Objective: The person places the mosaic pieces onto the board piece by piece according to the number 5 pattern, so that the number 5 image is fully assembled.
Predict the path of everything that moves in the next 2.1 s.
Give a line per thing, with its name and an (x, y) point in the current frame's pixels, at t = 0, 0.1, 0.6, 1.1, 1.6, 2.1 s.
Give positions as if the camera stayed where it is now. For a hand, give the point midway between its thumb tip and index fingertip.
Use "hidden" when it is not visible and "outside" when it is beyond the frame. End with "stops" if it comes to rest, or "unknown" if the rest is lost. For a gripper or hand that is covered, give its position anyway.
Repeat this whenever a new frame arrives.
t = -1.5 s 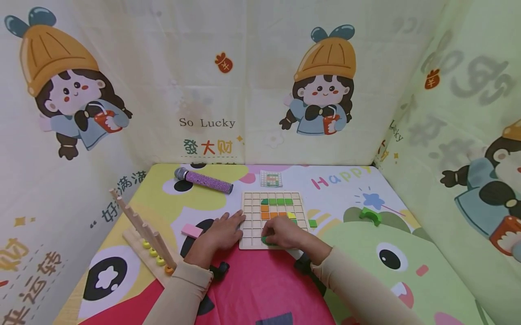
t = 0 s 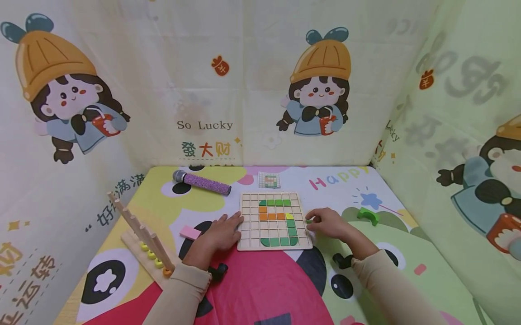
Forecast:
light green square mosaic piece: (309, 222) (309, 222) (310, 223) (312, 222) (302, 221) (275, 228)
right hand: (307, 227) (310, 226) (313, 227) (315, 225) (303, 224) (278, 229)

